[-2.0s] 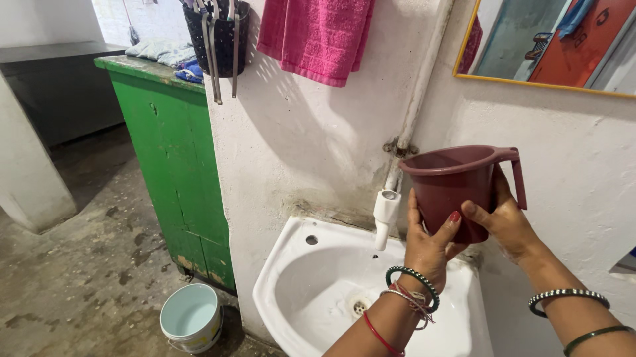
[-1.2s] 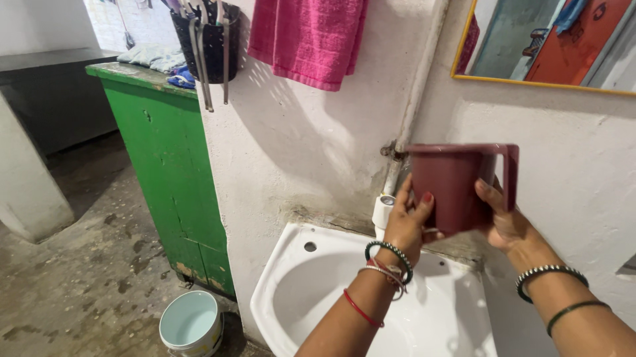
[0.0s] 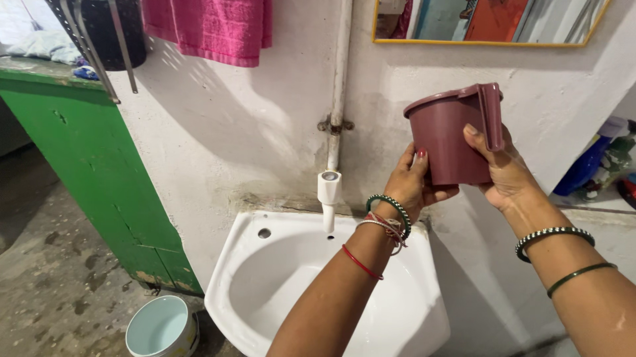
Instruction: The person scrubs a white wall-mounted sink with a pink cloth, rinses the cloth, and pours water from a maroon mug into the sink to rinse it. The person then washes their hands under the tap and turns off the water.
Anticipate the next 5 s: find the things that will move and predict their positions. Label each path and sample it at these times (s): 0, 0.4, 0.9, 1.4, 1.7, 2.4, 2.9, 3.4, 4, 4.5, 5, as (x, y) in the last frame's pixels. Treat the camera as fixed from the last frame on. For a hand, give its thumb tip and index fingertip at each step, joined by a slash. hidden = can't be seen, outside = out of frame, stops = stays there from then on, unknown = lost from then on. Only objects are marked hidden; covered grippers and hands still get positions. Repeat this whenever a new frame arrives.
maroon plastic mug: (452, 138) (421, 131) (423, 120) (472, 171) (461, 207) (397, 189) (340, 164) (313, 149) (269, 164) (251, 199) (234, 267)
left hand: (424, 150)/(423, 141) (392, 146)/(399, 139) (393, 136)/(405, 134) (444, 183)/(430, 168) (434, 222)/(418, 201) (372, 213)/(355, 187) (305, 162)/(318, 170) (310, 152)/(320, 160) (274, 174)/(276, 177) (251, 195)/(263, 208) (219, 275)/(246, 274)
right hand: (466, 129)/(477, 113) (432, 124)/(444, 108) (436, 111)/(450, 98) (494, 166)/(492, 142) (484, 216)/(491, 180) (409, 182)/(432, 179) (355, 117)/(364, 125) (311, 107)/(335, 113) (262, 125)/(285, 122) (241, 160)/(256, 153) (221, 227)/(237, 215)

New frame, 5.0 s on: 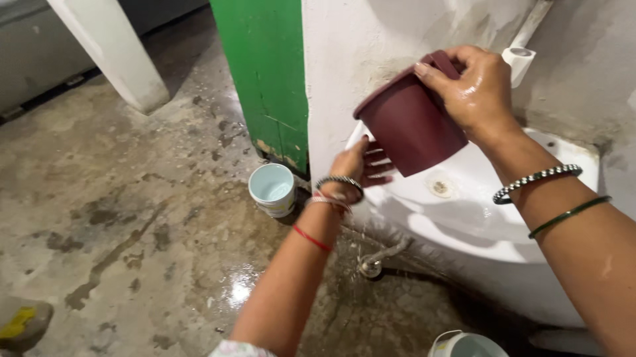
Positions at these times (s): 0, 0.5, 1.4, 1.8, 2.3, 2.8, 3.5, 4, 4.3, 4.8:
maroon plastic mug: (412, 120) (431, 158) (460, 200) (541, 246) outside outside outside (596, 245) (532, 217) (583, 260)
left hand: (365, 137)/(386, 145) (396, 185)/(404, 170) (446, 259)/(428, 225) (510, 298)/(496, 260) (633, 347)/(619, 316) (635, 309)/(635, 294) (630, 236)/(627, 241) (552, 271)/(563, 277) (482, 238)/(488, 230) (502, 255)/(508, 250)
right hand: (418, 70)/(432, 64) (448, 108)/(460, 99) (482, 150)/(491, 141) (574, 198)/(584, 180) outside outside outside (568, 213)/(577, 187) (553, 191)/(572, 204) outside

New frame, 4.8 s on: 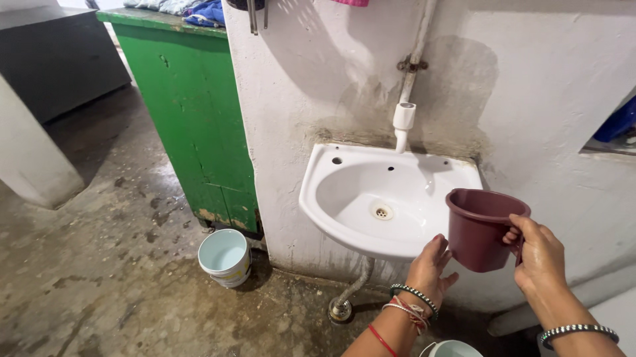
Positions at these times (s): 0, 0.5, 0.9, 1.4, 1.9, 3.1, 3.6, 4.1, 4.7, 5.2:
maroon plastic mug: (484, 228) (515, 243) (523, 258) (563, 282) (539, 319) outside outside outside (565, 282) (541, 194)
left hand: (436, 239)/(440, 237) (452, 243)/(454, 243) (469, 246)/(481, 246) (530, 263)/(557, 267) (514, 312)/(516, 318) outside (456, 355)/(448, 349) outside/(495, 341) (486, 246)/(491, 247) (476, 186)/(462, 169)
right hand: (514, 217)/(517, 222) (543, 241)/(542, 246) (552, 265)/(552, 267) (580, 287)/(576, 290) (553, 331)/(547, 334) outside outside outside (612, 283)/(604, 286) (577, 180)/(571, 185)

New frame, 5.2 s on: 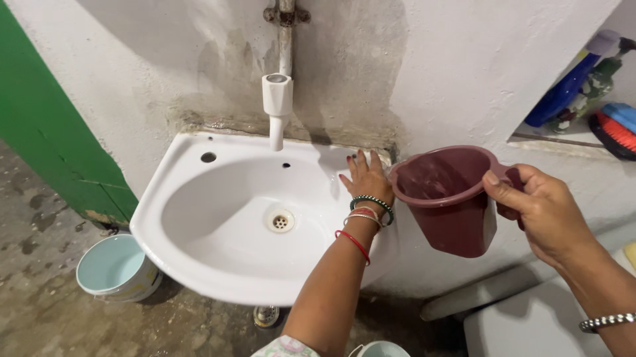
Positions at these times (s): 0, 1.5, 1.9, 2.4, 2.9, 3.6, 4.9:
maroon plastic mug: (450, 196) (475, 221) (472, 229) (443, 292) (282, 294) (213, 209) (286, 140)
left hand: (387, 177)/(372, 155) (392, 223)/(385, 185) (410, 216)/(387, 188) (373, 262)/(364, 236) (261, 264)/(260, 264) (209, 204)/(210, 198) (227, 134)/(269, 138)
right hand: (493, 178)/(487, 183) (497, 195)/(496, 204) (502, 208)/(499, 210) (465, 250)/(467, 256) (291, 255)/(312, 259) (212, 185)/(240, 190) (338, 84)/(340, 118)

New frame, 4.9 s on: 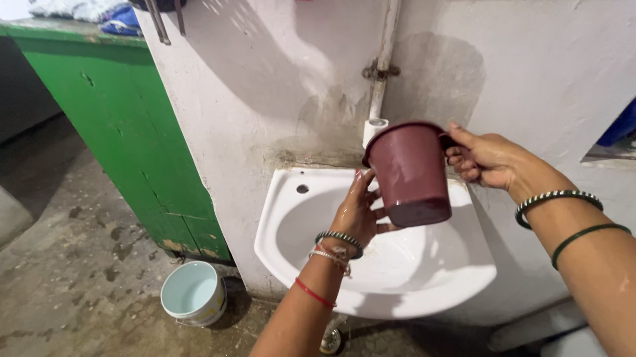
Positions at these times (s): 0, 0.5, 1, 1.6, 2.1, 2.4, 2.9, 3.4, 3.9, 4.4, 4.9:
maroon plastic mug: (409, 174) (412, 234) (457, 263) (541, 349) outside outside outside outside outside hidden hidden
left hand: (359, 169)/(380, 171) (380, 217)/(388, 225) (426, 240)/(419, 232) (510, 331)/(506, 325) outside outside outside (552, 344)/(544, 346) (422, 218)/(413, 204) (370, 207)/(372, 204) (379, 207)/(381, 205)
right hand: (450, 124)/(454, 153) (447, 191)/(444, 217) (512, 238)/(487, 241) outside/(579, 356) outside outside outside (550, 336)/(543, 327) (448, 215)/(440, 204) (352, 126)/(374, 114) (362, 140)/(363, 125)

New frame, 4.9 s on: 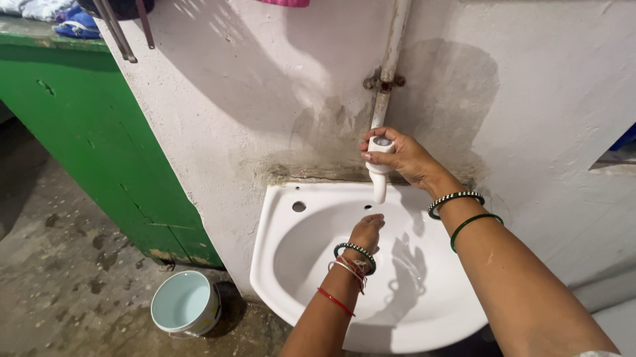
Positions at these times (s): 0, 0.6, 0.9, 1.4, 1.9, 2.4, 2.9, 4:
left hand: (381, 222)/(383, 218) (381, 215)/(379, 212) (378, 224)/(377, 223) (375, 220)/(374, 220) (344, 206)/(360, 205) (393, 220)/(386, 220) (365, 198)/(375, 215) (363, 217)/(366, 210)
right hand: (365, 158)/(365, 140) (370, 161)/(365, 142) (371, 158)/(367, 142) (382, 150)/(387, 136) (350, 189)/(348, 205) (379, 216)/(362, 207) (375, 221)/(365, 213) (384, 217)/(371, 214)

